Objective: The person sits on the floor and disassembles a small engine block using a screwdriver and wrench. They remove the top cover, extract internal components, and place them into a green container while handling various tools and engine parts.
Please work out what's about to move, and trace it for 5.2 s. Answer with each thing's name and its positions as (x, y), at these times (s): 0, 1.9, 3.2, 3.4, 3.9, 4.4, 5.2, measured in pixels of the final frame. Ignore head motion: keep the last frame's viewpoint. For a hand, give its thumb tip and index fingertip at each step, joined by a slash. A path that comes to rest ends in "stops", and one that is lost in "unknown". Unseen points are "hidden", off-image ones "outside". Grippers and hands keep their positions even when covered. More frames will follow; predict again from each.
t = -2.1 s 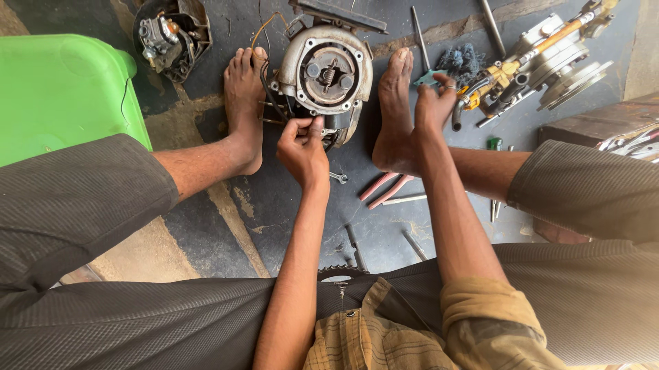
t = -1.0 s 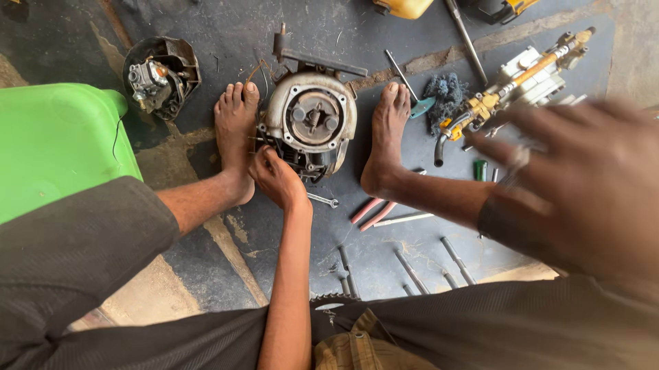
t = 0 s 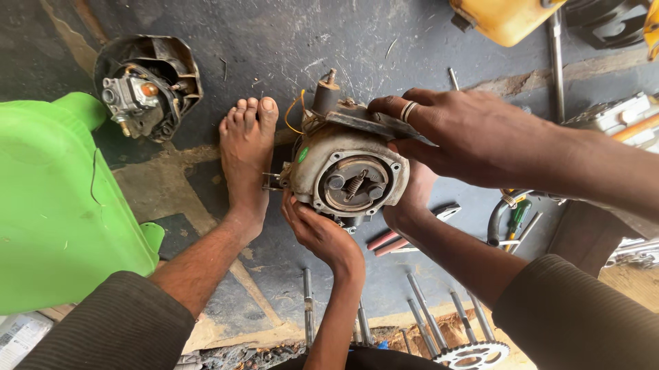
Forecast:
small engine block: (348, 170) (406, 24) outside outside (352, 18) outside outside
left hand: (266, 129)/(266, 103) (342, 111)/(336, 91) outside outside (339, 15)/outside (312, 4)/outside (297, 79)/(306, 75)

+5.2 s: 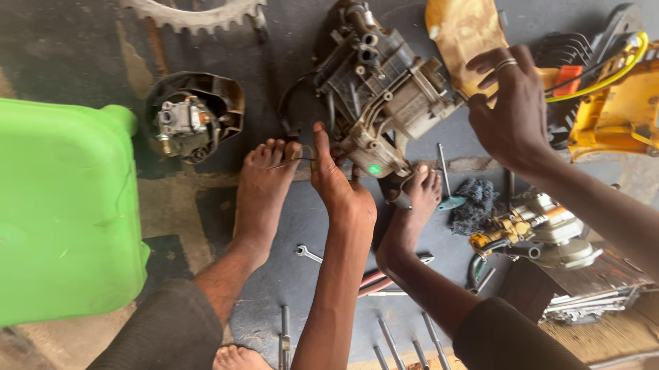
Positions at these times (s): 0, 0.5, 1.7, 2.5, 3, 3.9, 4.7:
metal carburetor: (180, 118) (180, 118) (181, 119) (310, 101) (432, 50) (446, 97) (472, 49)
flat grey gasket plate: hidden hidden hidden (176, 124) (176, 124) (200, 125) (378, 58)
left hand: (318, 136)/(318, 131) (325, 138)/(294, 120) (200, 121)/(156, 108) (346, 131)/(270, 70) (274, 109)/(249, 79) (210, 140)/(179, 124) (362, 71)/(354, 48)
right hand: (481, 100)/(475, 73) (477, 85)/(489, 34) (401, 109)/(388, 79) (372, 133)/(356, 79) (463, 43)/(430, 21) (473, 75)/(448, 70) (507, 34)/(474, 19)

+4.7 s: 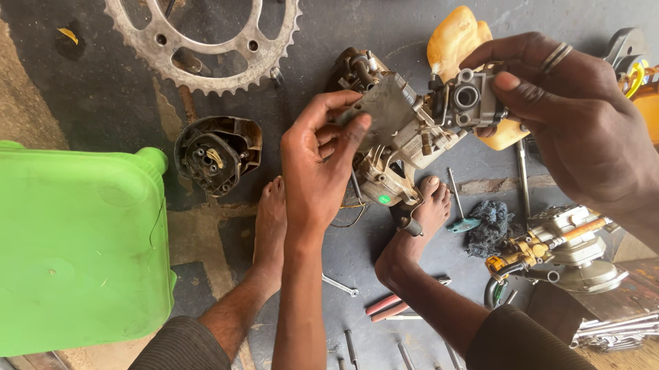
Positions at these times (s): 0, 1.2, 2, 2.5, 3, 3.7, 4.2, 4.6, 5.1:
metal carburetor: (468, 100) (466, 109) (467, 111) (459, 116) (453, 120) (450, 122) (491, 132) (444, 124) (445, 121)
left hand: (370, 117)/(362, 96) (364, 98)/(361, 84) (358, 101)/(359, 88) (378, 129)/(355, 91) (377, 119)/(357, 90) (377, 117)/(357, 92) (376, 120)/(355, 87) (364, 113)/(359, 96) (367, 110)/(361, 93)
right hand: (503, 81)/(472, 67) (498, 91)/(470, 81) (498, 95)/(471, 85) (490, 98)/(464, 89) (481, 105)/(459, 94) (477, 110)/(456, 97) (483, 100)/(462, 109) (402, 97)/(406, 75) (400, 94)/(404, 86)

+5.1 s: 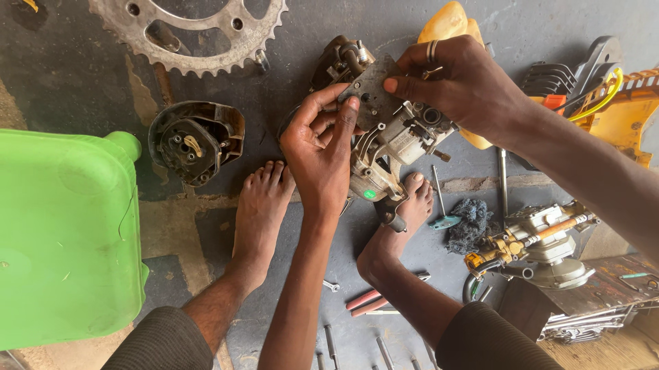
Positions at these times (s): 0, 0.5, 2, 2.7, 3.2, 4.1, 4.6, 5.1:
metal carburetor: (432, 119) (432, 120) (432, 123) (428, 132) (432, 126) (430, 125) (447, 118) (467, 108)
left hand: (356, 104)/(350, 86) (356, 102)/(347, 83) (348, 86)/(357, 75) (361, 95)/(357, 75) (362, 95)/(355, 76) (355, 93)/(352, 79) (351, 86)/(352, 75) (352, 85)/(362, 72)
right hand: (390, 89)/(393, 82) (391, 88)/(401, 82) (394, 92)/(396, 78) (385, 93)/(397, 105) (383, 92)/(406, 85) (382, 100)/(411, 86) (379, 94)/(376, 49) (418, 66)/(422, 63)

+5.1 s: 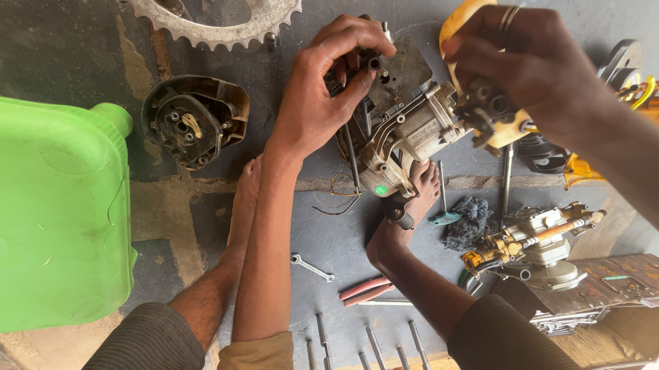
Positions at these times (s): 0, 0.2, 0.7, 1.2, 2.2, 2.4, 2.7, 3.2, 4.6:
metal carburetor: (492, 108) (469, 102) (430, 93) (427, 75) (416, 63) (422, 59) (431, 50) (421, 55) (419, 80)
left hand: (372, 73)/(385, 59) (375, 72)/(384, 58) (365, 37)/(366, 23) (356, 28)/(361, 11) (357, 27)/(363, 12) (359, 26)/(364, 10) (361, 26)/(366, 11) stops
right hand: (445, 58)/(448, 55) (460, 63)/(447, 74) (447, 115)/(423, 71) (440, 93)/(417, 41) (444, 65)/(409, 31) (454, 31)/(409, 31) (461, 21)/(414, 40) (447, 52)/(426, 5) (433, 102)/(416, 46)

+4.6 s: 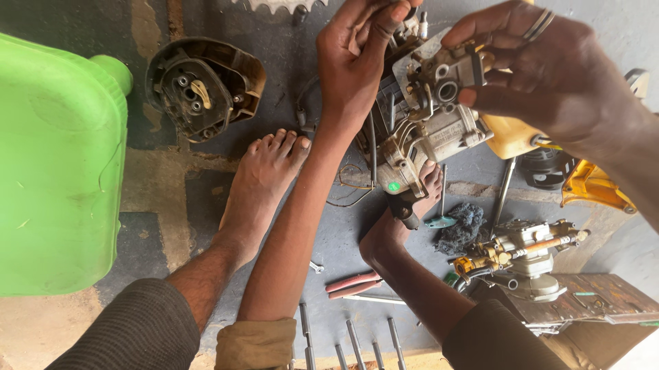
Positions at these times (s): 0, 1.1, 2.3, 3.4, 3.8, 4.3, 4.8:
metal carburetor: (449, 80) (427, 71) (429, 75) hidden hidden hidden hidden
black air filter base: (196, 97) (196, 97) (203, 94) (432, 98) (444, 81) stops
left hand: (397, 18)/(404, 3) (402, 21)/(406, 4) (260, 140)/(179, 68) (278, 176)/(298, 142) (355, 151)/(355, 77) (413, 151)/(410, 53) (413, 145)/(406, 53)
right hand: (463, 104)/(455, 43) (441, 91)/(435, 53) (474, 105)/(472, 63) (460, 124)/(472, 54) (470, 102)/(474, 35) (467, 110)/(467, 46) (462, 104)/(467, 35)

